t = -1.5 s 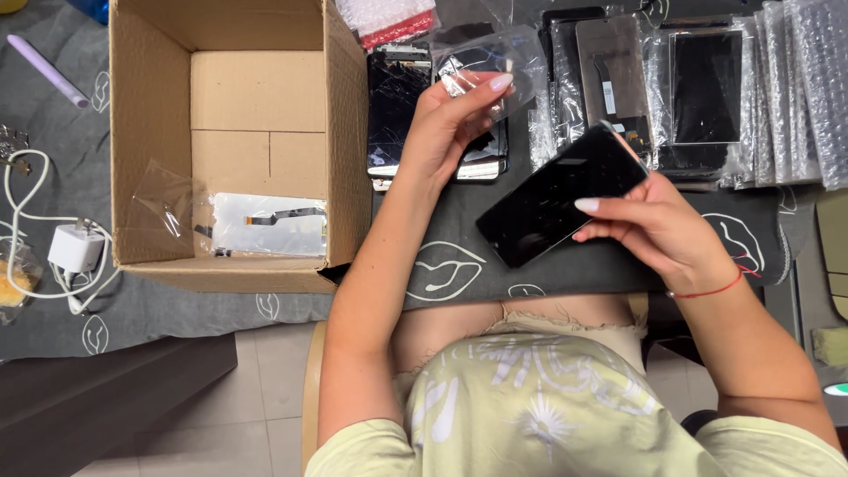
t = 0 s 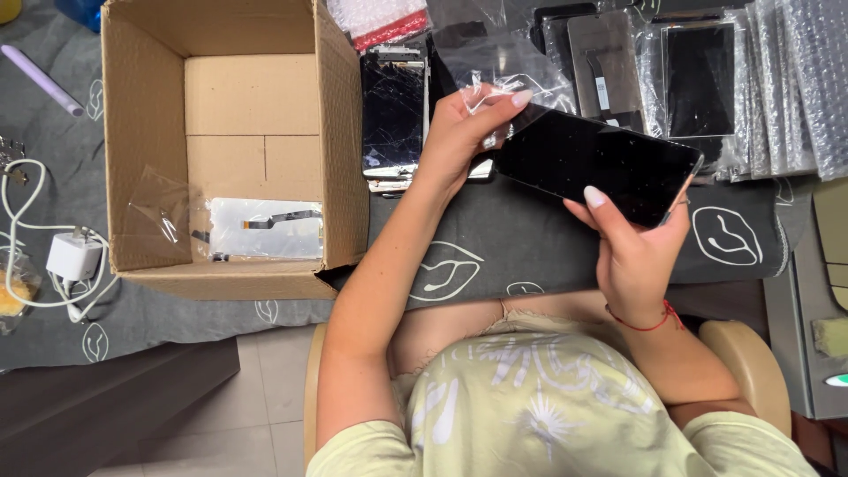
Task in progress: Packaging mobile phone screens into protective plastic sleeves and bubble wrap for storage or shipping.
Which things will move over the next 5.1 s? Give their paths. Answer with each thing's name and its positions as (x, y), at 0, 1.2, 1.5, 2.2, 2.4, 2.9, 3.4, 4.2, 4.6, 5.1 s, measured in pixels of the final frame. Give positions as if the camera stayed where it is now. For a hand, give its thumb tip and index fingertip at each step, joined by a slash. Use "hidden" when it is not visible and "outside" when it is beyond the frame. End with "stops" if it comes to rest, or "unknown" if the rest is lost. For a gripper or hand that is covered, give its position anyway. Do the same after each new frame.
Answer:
black phone screen with copper-coloured edge: (596, 164) (552, 107) (546, 92) (521, 114) (506, 109) (523, 89) (523, 123) (531, 185) (527, 179) (527, 178)
clear plastic sleeve: (510, 80) (530, 81) (546, 84) (521, 78) (528, 75) (533, 72) (560, 76) (557, 156) (543, 172) (539, 178)
left hand: (527, 98)/(526, 100) (561, 128)/(555, 124) (549, 151)/(545, 147) (504, 96)/(528, 131) (482, 81)/(521, 113) (480, 89)/(462, 75) (492, 109)/(496, 97) (528, 125)/(532, 126) (512, 121)/(525, 113) (518, 142)/(521, 106)
right hand: (593, 190)/(640, 163) (580, 181)/(588, 164) (553, 178)/(597, 151) (531, 159)/(540, 97) (543, 120)/(536, 94) (581, 31)/(593, 38) (641, 12)/(665, 22) (581, 129)/(582, 89) (582, 133)/(571, 128) (589, 145)/(579, 150)

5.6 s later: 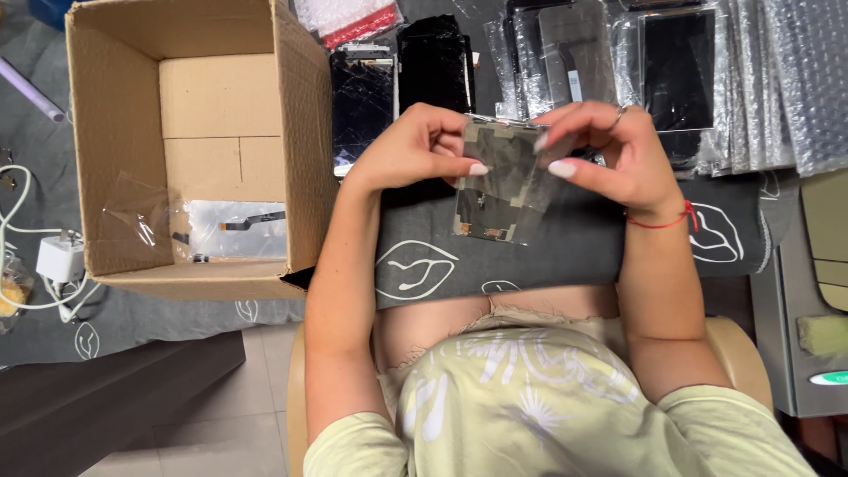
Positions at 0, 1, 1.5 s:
black phone screen with copper-coloured edge: (497, 180) (611, 71) (573, 75)
clear plastic sleeve: (506, 180) (622, 72) (581, 75)
left hand: (485, 174)/(491, 156) (582, 105)/(599, 91) (547, 122)/(570, 111)
right hand: (561, 164)/(553, 143) outside/(819, 81) outside/(797, 75)

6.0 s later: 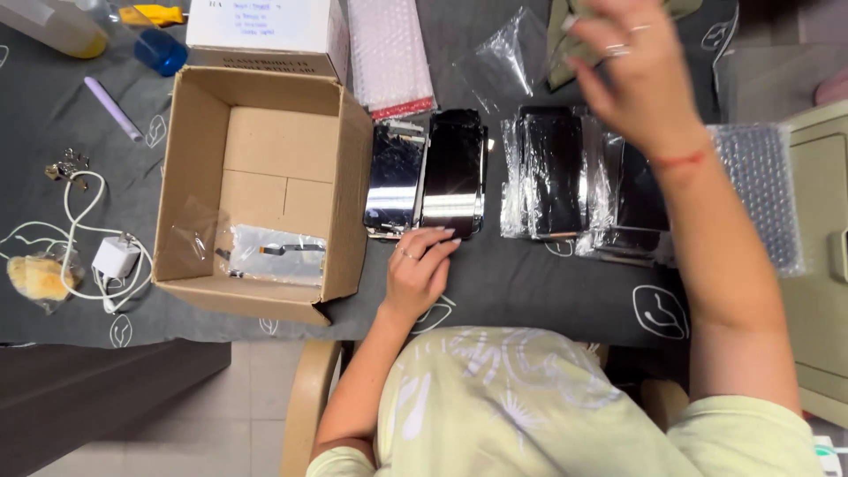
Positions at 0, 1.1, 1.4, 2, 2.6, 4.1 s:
clear plastic sleeve: (504, 60) (477, 151) (456, 202) (415, 210) (423, 194) (409, 168)
left hand: (440, 249)/(456, 242) (448, 238)/(429, 197) (431, 229)/(432, 221) (402, 254)/(407, 241) (398, 258)/(411, 233) (406, 214)/(402, 192)
right hand: (575, 56)/(572, 22) (509, 194)/(526, 188) (491, 216)/(500, 204) (490, 223)/(471, 212) (437, 164)/(442, 139) (460, 241)/(451, 199)

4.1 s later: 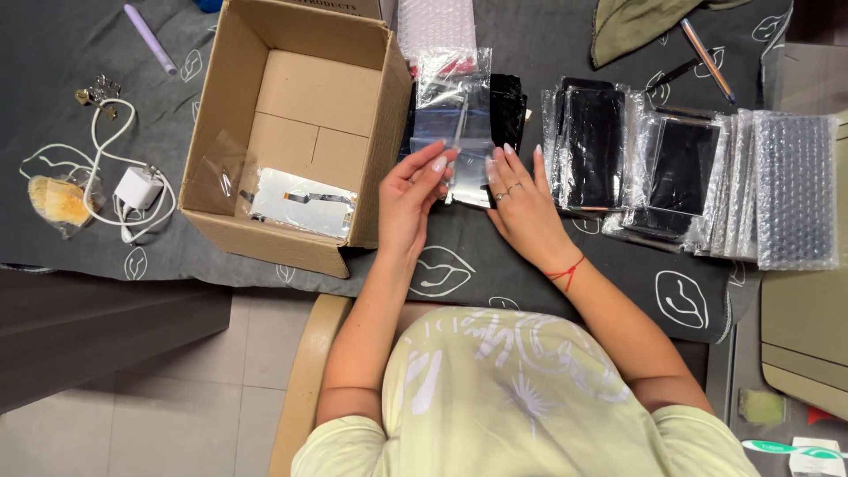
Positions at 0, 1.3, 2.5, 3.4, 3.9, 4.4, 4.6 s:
clear plastic sleeve: (452, 119) (460, 123) (472, 137) (459, 137) (475, 150) (504, 175) (507, 187)
black phone screen with orange flex cable: (493, 133) (564, 215) (595, 253) (550, 239) (537, 226) (538, 223) (544, 229)
left hand: (444, 165)/(441, 145) (468, 143)/(464, 126) (483, 161)/(482, 147) (483, 171)/(481, 159) (499, 201)/(494, 170) (516, 237)/(511, 194) (521, 263)/(519, 216)
right hand: (488, 207)/(486, 161) (606, 191)/(603, 191) (607, 265)/(624, 258) (581, 270)/(560, 262) (554, 259)/(538, 241) (567, 235)/(549, 233) (573, 238)/(560, 238)

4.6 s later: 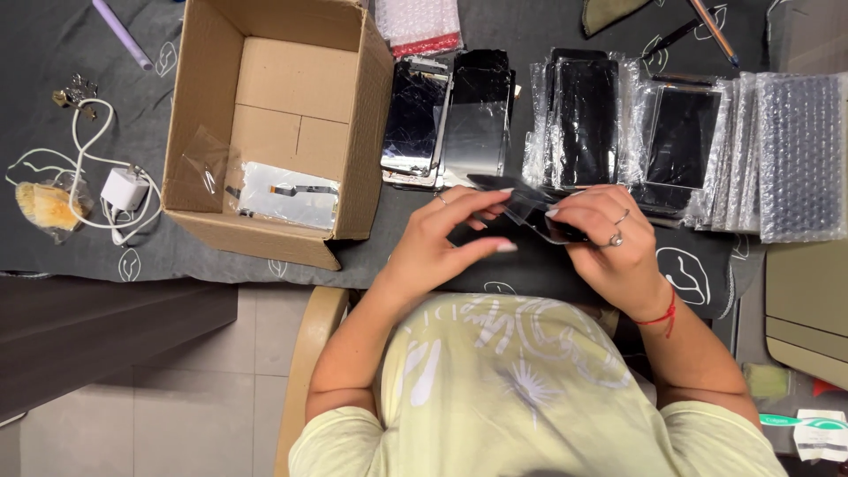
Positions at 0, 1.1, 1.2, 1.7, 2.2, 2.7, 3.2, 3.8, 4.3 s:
clear plastic sleeve: (493, 166) (533, 223) (536, 225) (543, 194) (534, 234) (525, 225) (552, 229) (796, 173) (733, 131)
black phone screen with orange flex cable: (533, 208) (533, 224) (533, 226) (528, 232) (531, 225) (528, 227) (559, 228) outside (758, 131)
left hand: (511, 245)/(507, 196) (495, 216)/(496, 212) (498, 218)/(500, 212) (514, 220)/(513, 192) (487, 211)/(508, 221) (500, 235)/(477, 205) (505, 233)/(503, 234) (664, 216)/(675, 214) (672, 163)/(664, 160)
right hand: (565, 216)/(551, 217) (548, 242)/(575, 195) (552, 235)/(558, 219) (567, 209)/(569, 199) (571, 228)/(558, 232) (557, 240)/(550, 239) (561, 248)/(572, 226) (728, 231)/(697, 215) (702, 187)/(712, 171)

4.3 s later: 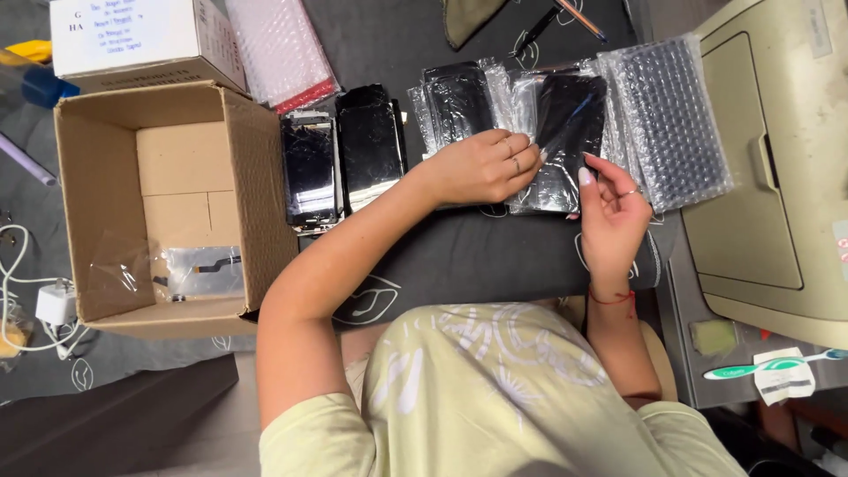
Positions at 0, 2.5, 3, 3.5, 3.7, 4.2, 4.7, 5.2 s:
black phone screen with orange flex cable: (566, 143) (535, 136) stops
bubble wrap pouch: (281, 48) (292, 123) (326, 184) (328, 216) (324, 205) (336, 228) (339, 251) (285, 253)
left hand: (539, 168)/(534, 164) (295, 192)/(285, 164) (314, 234)/(313, 233) (328, 248)/(313, 281) (320, 248)/(314, 276) (308, 265)/(361, 263) (301, 234)/(379, 226) (290, 254)/(341, 226)

